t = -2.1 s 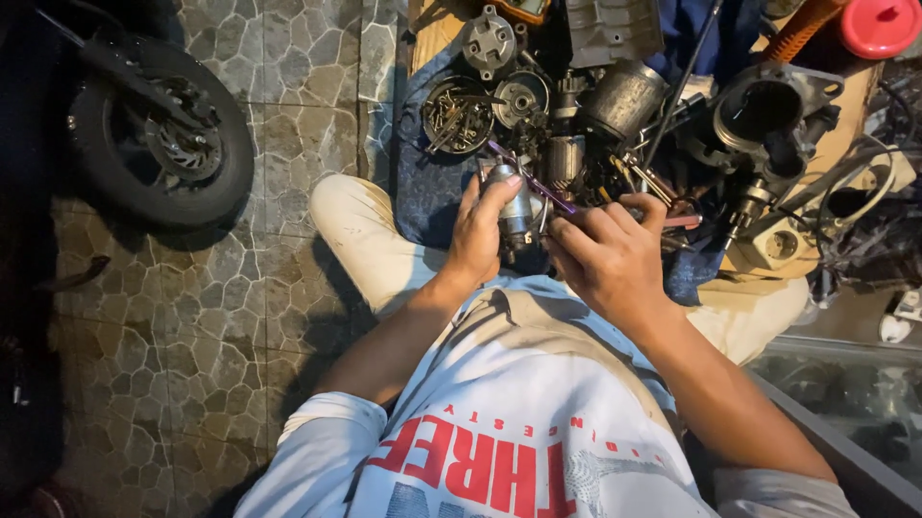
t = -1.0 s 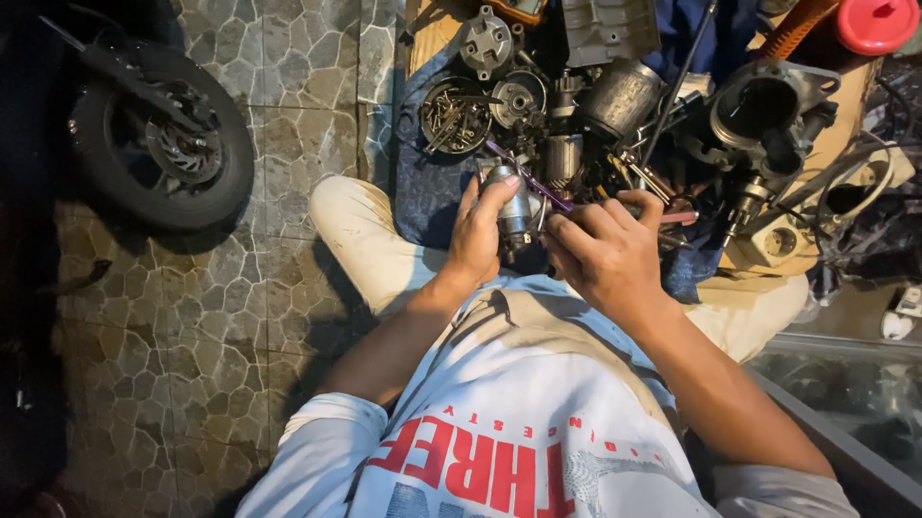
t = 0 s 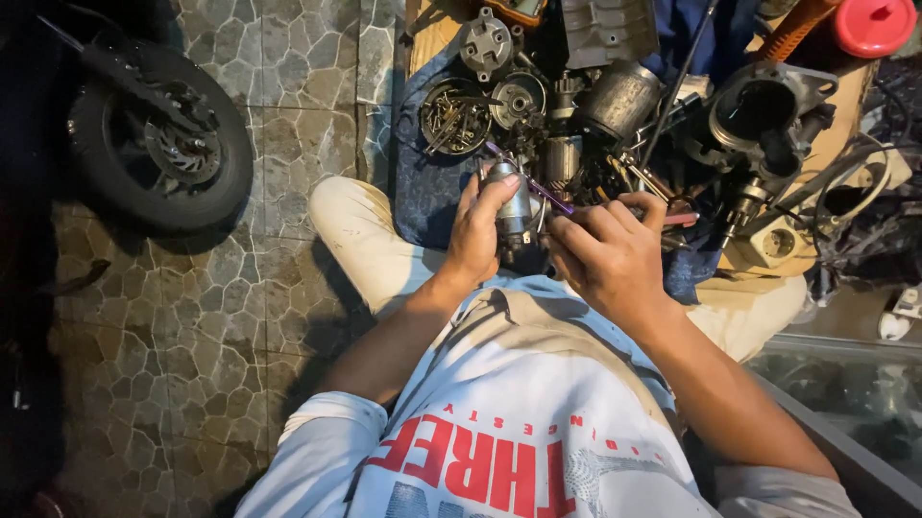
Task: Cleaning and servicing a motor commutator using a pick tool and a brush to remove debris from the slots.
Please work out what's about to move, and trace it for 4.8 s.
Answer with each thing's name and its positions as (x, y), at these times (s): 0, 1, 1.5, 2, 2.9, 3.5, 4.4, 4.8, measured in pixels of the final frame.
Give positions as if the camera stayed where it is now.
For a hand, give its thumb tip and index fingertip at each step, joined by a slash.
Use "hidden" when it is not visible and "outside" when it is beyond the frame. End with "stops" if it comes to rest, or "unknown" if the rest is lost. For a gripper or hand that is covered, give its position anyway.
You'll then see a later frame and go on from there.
left hand: (514, 178)/(511, 172) (511, 186)/(505, 168) (512, 186)/(506, 171) (507, 182)/(500, 167) (503, 184)/(492, 167) (503, 183)/(492, 166) (500, 184)/(490, 167) (513, 185)/(504, 169)

